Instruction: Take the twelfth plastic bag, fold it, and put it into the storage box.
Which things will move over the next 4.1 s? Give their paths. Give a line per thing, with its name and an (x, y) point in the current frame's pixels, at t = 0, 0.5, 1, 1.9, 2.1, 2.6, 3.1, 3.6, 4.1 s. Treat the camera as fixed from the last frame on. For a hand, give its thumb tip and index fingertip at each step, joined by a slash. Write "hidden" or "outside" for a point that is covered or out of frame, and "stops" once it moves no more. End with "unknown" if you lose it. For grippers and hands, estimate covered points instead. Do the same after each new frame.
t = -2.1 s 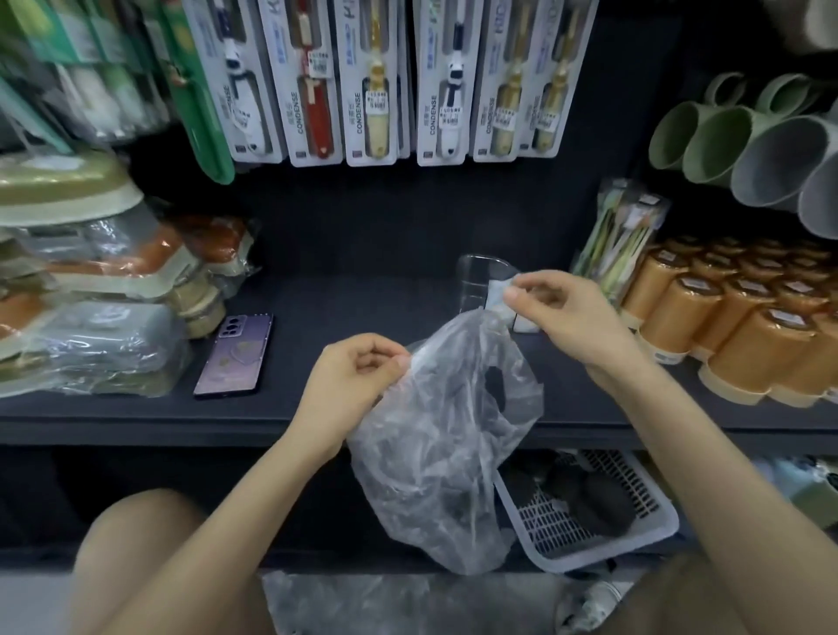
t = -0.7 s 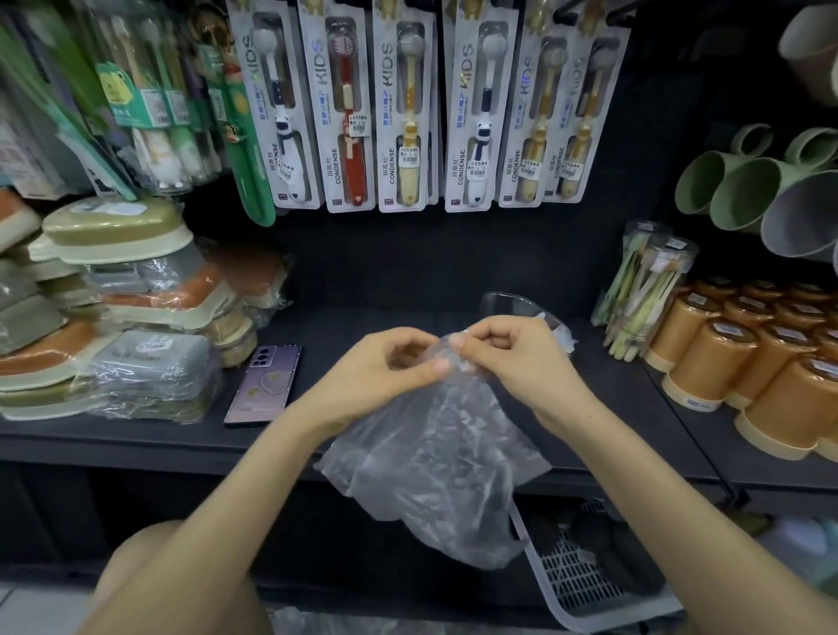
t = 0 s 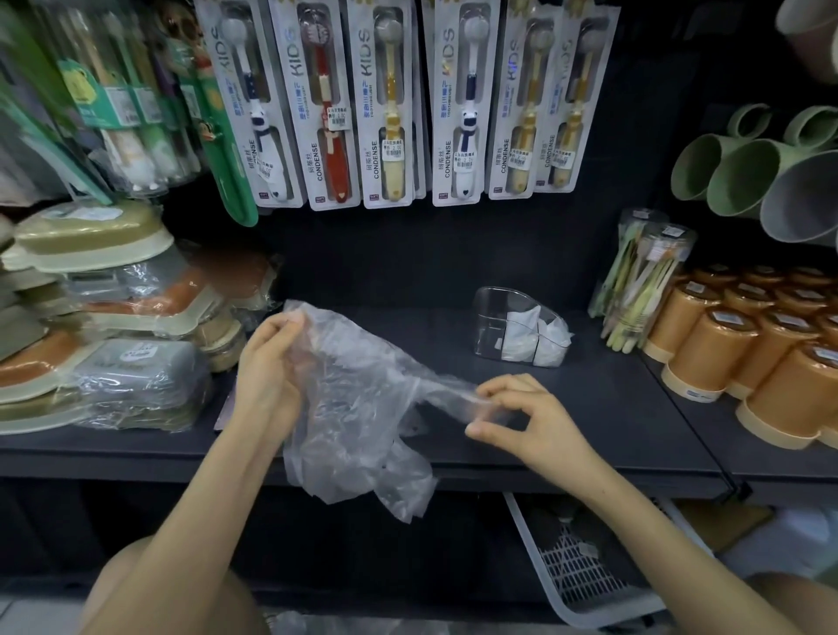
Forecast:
translucent plastic bag: (360, 406) (396, 390) (419, 371) (429, 388) (427, 389) (437, 416) (445, 429) (449, 431) (432, 425)
left hand: (304, 313)/(304, 321) (327, 312)/(333, 319) (345, 305)/(362, 349) (340, 410)/(340, 421) (348, 419)/(345, 421) (351, 391)/(339, 376) (406, 411)/(396, 369) (431, 365)/(425, 350) (408, 381)/(391, 348)
right hand: (458, 434)/(470, 432) (537, 336)/(540, 348) (470, 420)/(476, 422) (563, 431)/(555, 421) (541, 417)/(541, 397) (553, 410)/(556, 416) (537, 384)/(547, 399) (507, 357)/(521, 376) (481, 365)/(493, 369)

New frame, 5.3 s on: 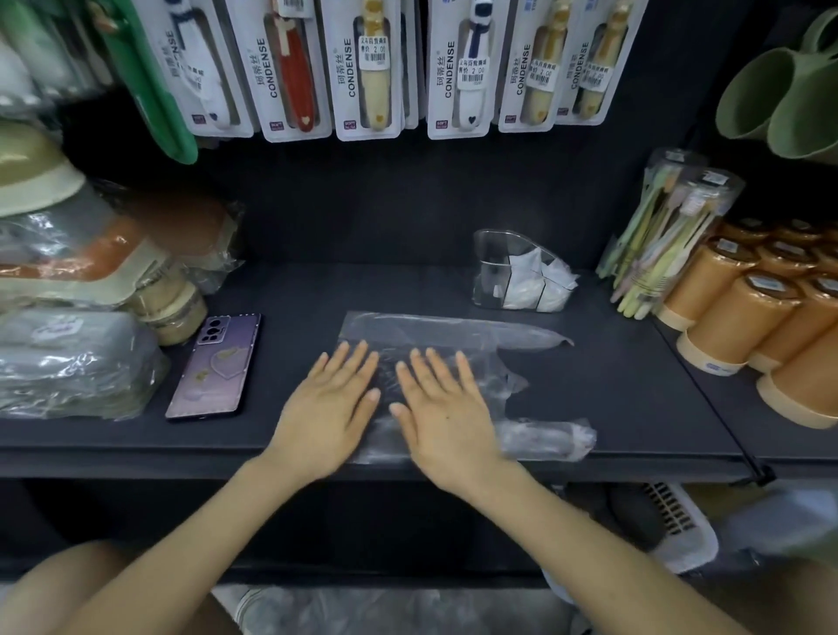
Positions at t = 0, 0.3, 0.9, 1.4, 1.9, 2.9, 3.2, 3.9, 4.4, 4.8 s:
translucent plastic bag: (439, 360) (430, 389) (428, 411) (412, 397) (399, 392) (393, 385) (435, 394) (424, 394) (430, 403) (436, 412)
left hand: (379, 392)/(371, 349) (373, 421)/(368, 362) (322, 417)/(366, 428) (344, 393)/(328, 372) (302, 382)/(294, 360) (392, 411)/(371, 352) (396, 412)/(375, 353) (396, 409)/(374, 354) (385, 422)/(377, 384) (363, 430)/(356, 421)
right hand: (395, 404)/(408, 381) (494, 413)/(500, 369) (456, 445)/(456, 456) (412, 369)/(419, 368) (406, 370)/(411, 371) (396, 395)/(402, 363) (503, 382)/(506, 343) (444, 449)/(440, 422) (448, 437)/(451, 443) (459, 398)/(460, 409)

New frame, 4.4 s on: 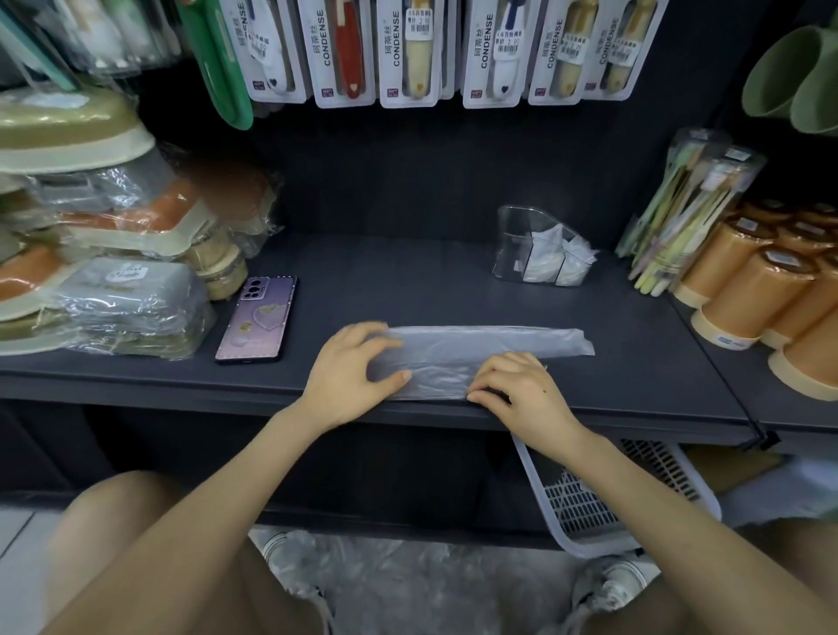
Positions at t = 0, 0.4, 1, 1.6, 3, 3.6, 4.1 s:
translucent plastic bag: (452, 359) (458, 364) (446, 361) (447, 362) (473, 365) (478, 373) (442, 316)
left hand: (411, 371)/(402, 343) (390, 377)/(385, 370) (343, 346)/(336, 315) (408, 358)/(397, 330) (412, 365)/(412, 322) (506, 418)/(495, 374) (459, 342)/(445, 366)
right hand: (467, 389)/(469, 397) (479, 353)/(480, 362) (463, 344)/(464, 353) (455, 338)/(463, 346) (535, 351)/(543, 327) (549, 388)/(557, 394) (481, 341)/(479, 334)

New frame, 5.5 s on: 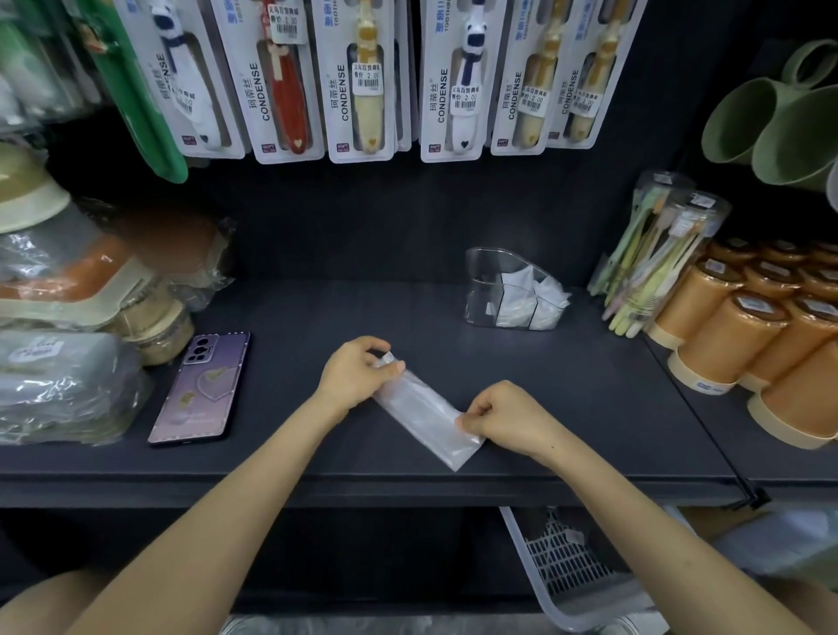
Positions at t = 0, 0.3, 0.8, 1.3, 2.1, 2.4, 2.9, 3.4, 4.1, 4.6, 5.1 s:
translucent plastic bag: (427, 414) (423, 414) (437, 419) (432, 421) (440, 414) (438, 415) (461, 407) (458, 385) (467, 426) (472, 392) (521, 335)
left hand: (404, 358)/(392, 344) (381, 350)/(382, 345) (431, 408)/(424, 368) (433, 407)/(434, 365) (413, 400)/(408, 362) (423, 380)/(416, 343) (454, 399)/(458, 403) (442, 387)/(452, 382) (465, 382)/(469, 393) (465, 382)/(459, 361) (500, 351)/(495, 342)
right hand: (459, 419)/(475, 438) (460, 421)/(480, 434) (476, 376)/(479, 363) (452, 428)/(451, 378) (489, 413)/(488, 421) (487, 399)/(492, 406) (502, 348)/(512, 351) (466, 390)/(466, 381) (482, 388)/(471, 379) (492, 367)/(490, 369) (535, 341)/(531, 344)

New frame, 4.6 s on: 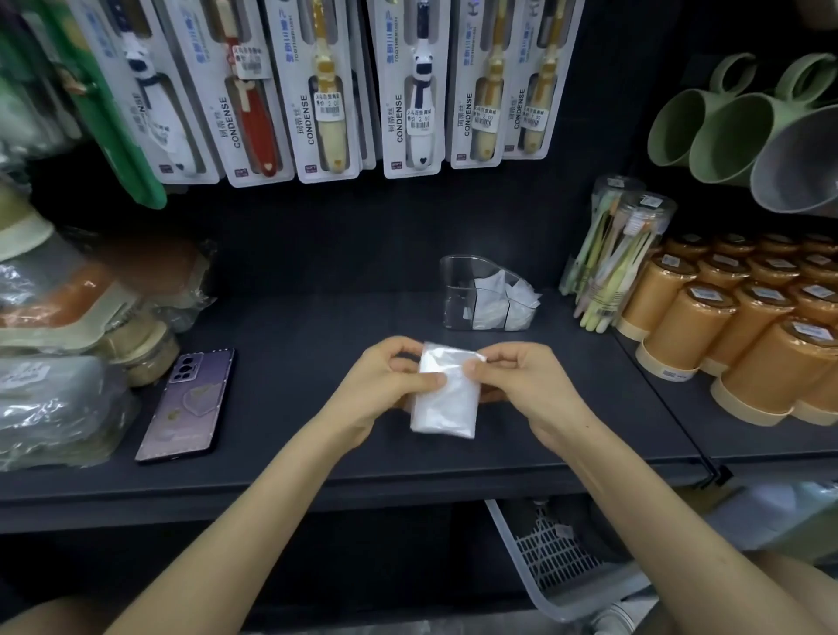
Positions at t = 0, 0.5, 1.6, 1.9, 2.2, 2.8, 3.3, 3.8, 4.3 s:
translucent plastic bag: (446, 391) (491, 337) (490, 316) (488, 321) (484, 327) (481, 328) (484, 326) stops
clear plastic storage box: (487, 295) (487, 295) (481, 309) (482, 313) (482, 316) (479, 318) (478, 319) (477, 318) (476, 306)
left hand: (439, 382)/(433, 363) (473, 352)/(468, 343) (464, 345)/(452, 262) (462, 354)/(452, 267) (463, 356)/(453, 268) (461, 354)/(448, 266) (457, 350)/(445, 264) (460, 335)/(430, 266) (325, 500)/(310, 461)
right hand: (464, 367)/(462, 368) (505, 340)/(502, 344) (499, 311)/(499, 304) (479, 328)/(488, 319) (467, 343)/(483, 317) (467, 326)/(479, 320) (466, 333)/(468, 311) (531, 370)/(537, 348) outside

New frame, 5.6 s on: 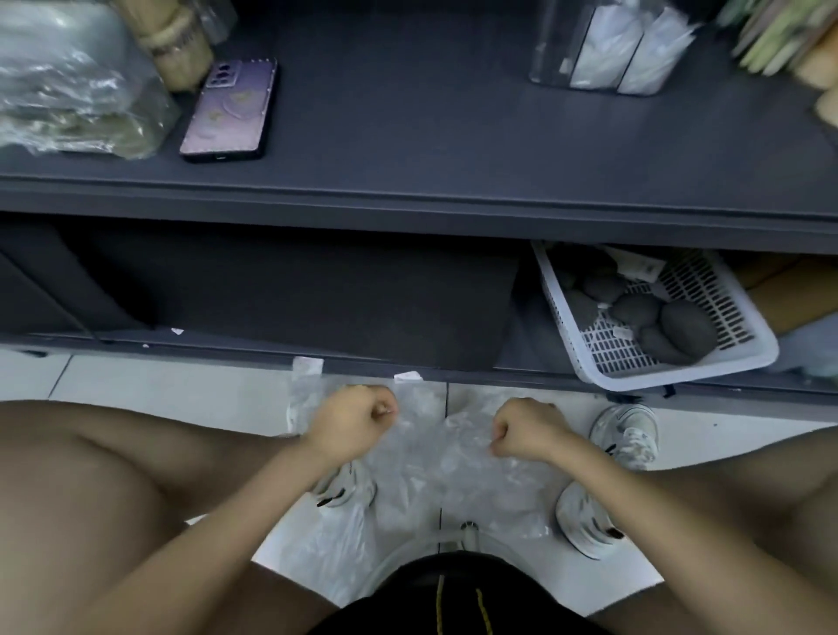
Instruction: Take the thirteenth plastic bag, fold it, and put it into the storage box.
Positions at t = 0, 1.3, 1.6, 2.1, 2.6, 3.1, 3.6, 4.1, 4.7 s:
translucent plastic bag: (491, 465) (648, 68) (604, 67) (505, 55) (514, 35) outside (411, 51) (405, 22) (431, 120)
left hand: (390, 408)/(395, 414) (624, 98)/outside outside outside outside outside outside outside outside/(347, 6)
right hand: (489, 445)/(495, 445) outside outside (683, 2)/(701, 7) outside (570, 57)/outside (482, 66)/(489, 16) (649, 26)/(655, 25) (625, 58)/(609, 49)

